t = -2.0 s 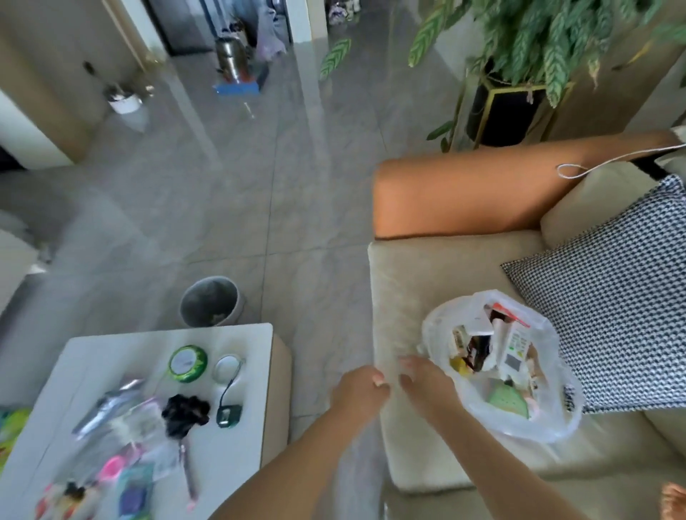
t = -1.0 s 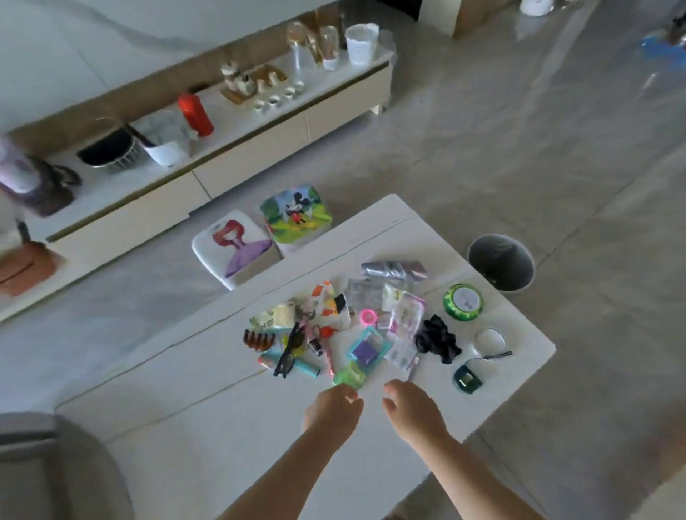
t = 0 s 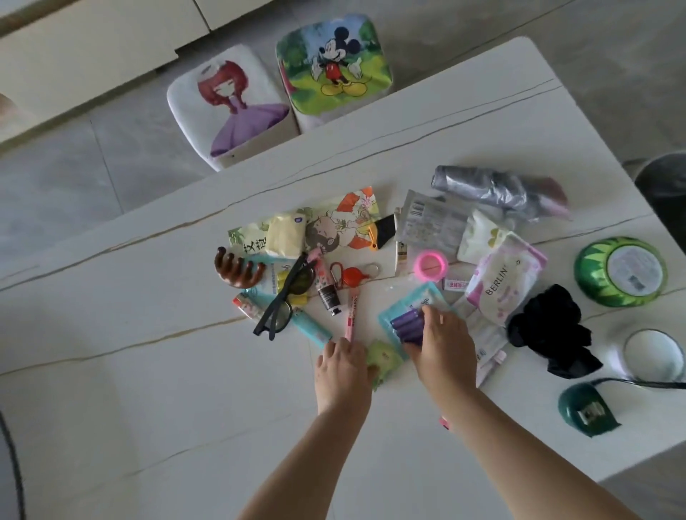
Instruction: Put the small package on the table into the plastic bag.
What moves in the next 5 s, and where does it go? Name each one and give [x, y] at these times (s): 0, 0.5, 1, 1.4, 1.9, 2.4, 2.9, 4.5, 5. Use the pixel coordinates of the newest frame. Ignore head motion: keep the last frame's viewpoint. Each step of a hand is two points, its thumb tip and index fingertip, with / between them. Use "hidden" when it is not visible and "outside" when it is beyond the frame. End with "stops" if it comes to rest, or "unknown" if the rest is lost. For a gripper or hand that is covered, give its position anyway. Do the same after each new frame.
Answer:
small green packet: [382, 360] [371, 326] [346, 289] [349, 297] [381, 346] outside hidden outside outside
purple battery pack: [409, 326] [432, 319] [416, 322] [430, 336] [489, 390] outside hidden outside outside
teal sachet: [413, 316] [413, 316] [413, 316] [417, 338] [476, 385] outside hidden outside hidden
pink tube with black cap: [325, 284] [325, 284] [321, 269] [326, 274] [373, 303] [635, 421] hidden hidden hidden
slim pink and white stick: [350, 317] [374, 306] hidden hidden hidden hidden hidden hidden hidden
left hand: [374, 361]/[361, 345] [362, 331]/[351, 318] [345, 295]/[329, 294] [348, 307]/[330, 280] [382, 352]/[374, 333] outside unknown
right hand: [409, 355]/[421, 320] [425, 336]/[441, 325] [417, 336]/[422, 323] [429, 337]/[450, 298] [489, 397]/[486, 382] outside unknown

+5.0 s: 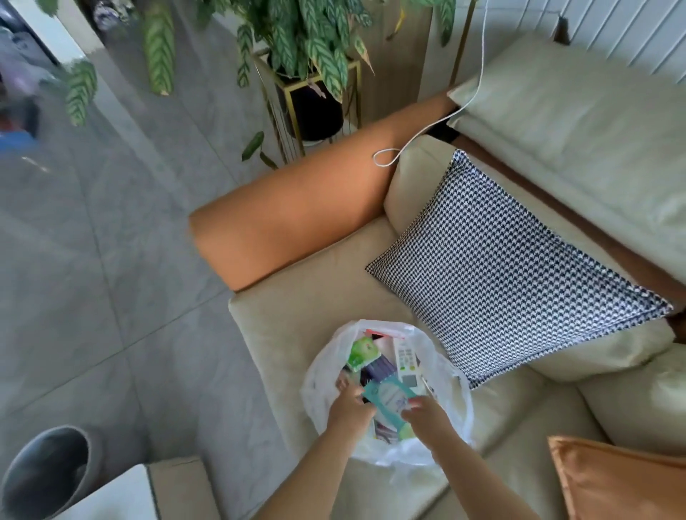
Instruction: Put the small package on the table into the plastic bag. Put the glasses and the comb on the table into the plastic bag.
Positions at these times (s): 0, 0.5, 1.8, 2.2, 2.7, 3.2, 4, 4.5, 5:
left hand: [374, 407]/[367, 388] outside outside outside outside outside outside outside outside
right hand: [405, 416]/[405, 406] [357, 486]/[350, 461] outside outside outside outside outside outside outside

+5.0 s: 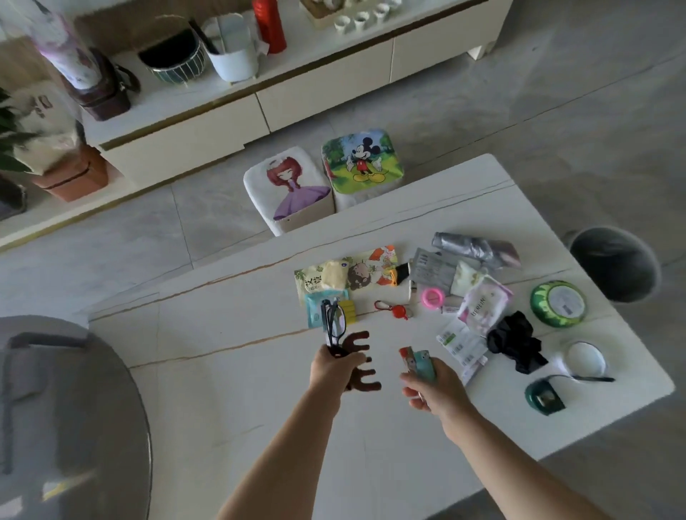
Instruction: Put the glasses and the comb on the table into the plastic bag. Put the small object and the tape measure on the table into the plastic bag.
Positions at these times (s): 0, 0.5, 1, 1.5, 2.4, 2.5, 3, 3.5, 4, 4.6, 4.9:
black glasses: [333, 325] [466, 392] outside outside outside outside outside outside stops
brown wide-tooth comb: [360, 362] [470, 481] outside outside outside outside outside outside stops
teal lighter: [424, 366] [576, 516] outside hidden outside outside outside outside hidden hidden hidden
red-tipped patterned lighter: [408, 360] [564, 491] outside hidden outside outside hidden hidden hidden hidden hidden
left hand: [363, 363]/[368, 349] outside/[537, 507] outside unknown
right hand: [400, 376]/[407, 370] outside outside unknown

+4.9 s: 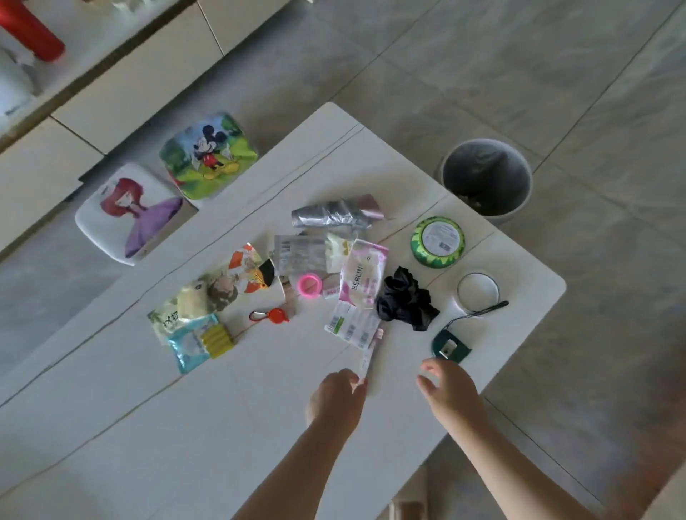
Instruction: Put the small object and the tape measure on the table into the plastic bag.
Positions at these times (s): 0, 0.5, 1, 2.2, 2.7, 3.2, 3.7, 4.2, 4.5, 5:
long thin pink packet: [369, 356] [372, 352] [341, 303] [533, 374] outside outside outside outside stops
white barcode packet: [353, 324] [353, 324] [361, 325] [546, 425] outside outside outside outside stops
dark green tape measure: [449, 346] [438, 349] [429, 367] outside outside outside outside outside stops
left hand: [361, 381]/[359, 378] [369, 374]/[355, 363] [356, 324]/[332, 309] [549, 426]/[543, 406] outside outside outside outside outside outside
right hand: [420, 373]/[423, 362] [425, 357]/[437, 322] [416, 368]/[442, 333] outside outside outside outside outside outside outside

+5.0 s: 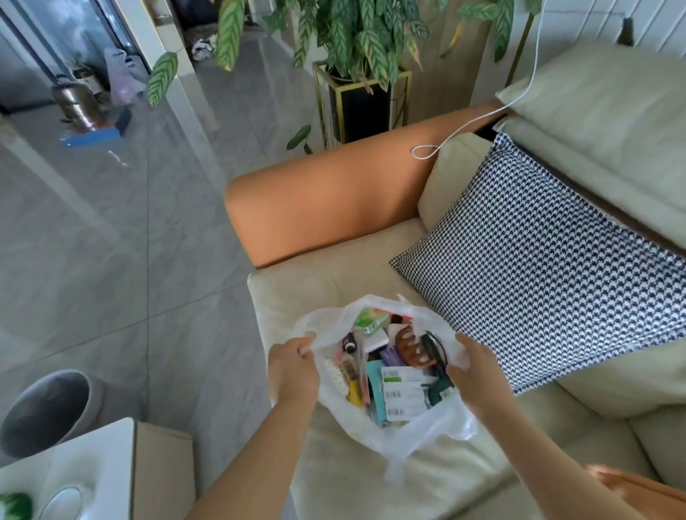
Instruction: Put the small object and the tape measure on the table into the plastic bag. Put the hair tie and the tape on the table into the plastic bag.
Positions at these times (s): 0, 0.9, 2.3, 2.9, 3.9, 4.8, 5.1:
black scrunchie: hidden hidden outside outside [202, 416] [377, 337] [379, 336]
white tape roll: [64, 504] [64, 504] [76, 505] [91, 512] [266, 399] [418, 362] [420, 365]
white plastic bag: [386, 376] [410, 372] stops
left hand: [300, 349]/[309, 333] [225, 493]/[226, 484] outside outside [140, 436]/[146, 416] [376, 363]/[363, 352] [327, 387]/[330, 386]
right hand: [447, 363]/[456, 333] [287, 445]/[286, 427] outside/[53, 516] outside [220, 429]/[206, 420] [415, 357]/[406, 358] [344, 364]/[339, 355]

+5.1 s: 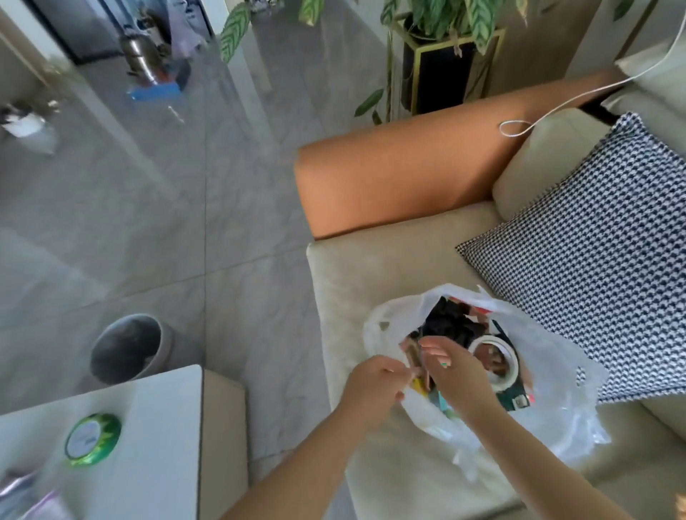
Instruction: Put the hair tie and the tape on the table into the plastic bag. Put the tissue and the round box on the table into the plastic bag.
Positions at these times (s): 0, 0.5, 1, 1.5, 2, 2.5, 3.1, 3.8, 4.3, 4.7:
pink and white tissue pack: [48, 507] [48, 507] [48, 507] [48, 507] [59, 518] [44, 515] [40, 511] [157, 398] [334, 333] [448, 366]
round green box: [92, 439] [92, 439] [92, 439] [92, 439] [84, 463] [87, 477] [99, 458] [212, 368] [409, 326] [504, 366]
left hand: [409, 375]/[412, 374] [213, 442]/[221, 449] outside outside outside outside [18, 518]/outside [124, 399]/[125, 373] [316, 332]/[312, 303] [447, 368]/[428, 350]
right hand: [424, 354]/[417, 343] [218, 427]/[228, 421] [81, 494]/[96, 486] [76, 459]/[94, 430] [58, 477]/[76, 430] [57, 493]/[84, 446] [68, 468]/[95, 454] [200, 372]/[209, 364] [403, 341]/[423, 327] [495, 366]/[519, 363]

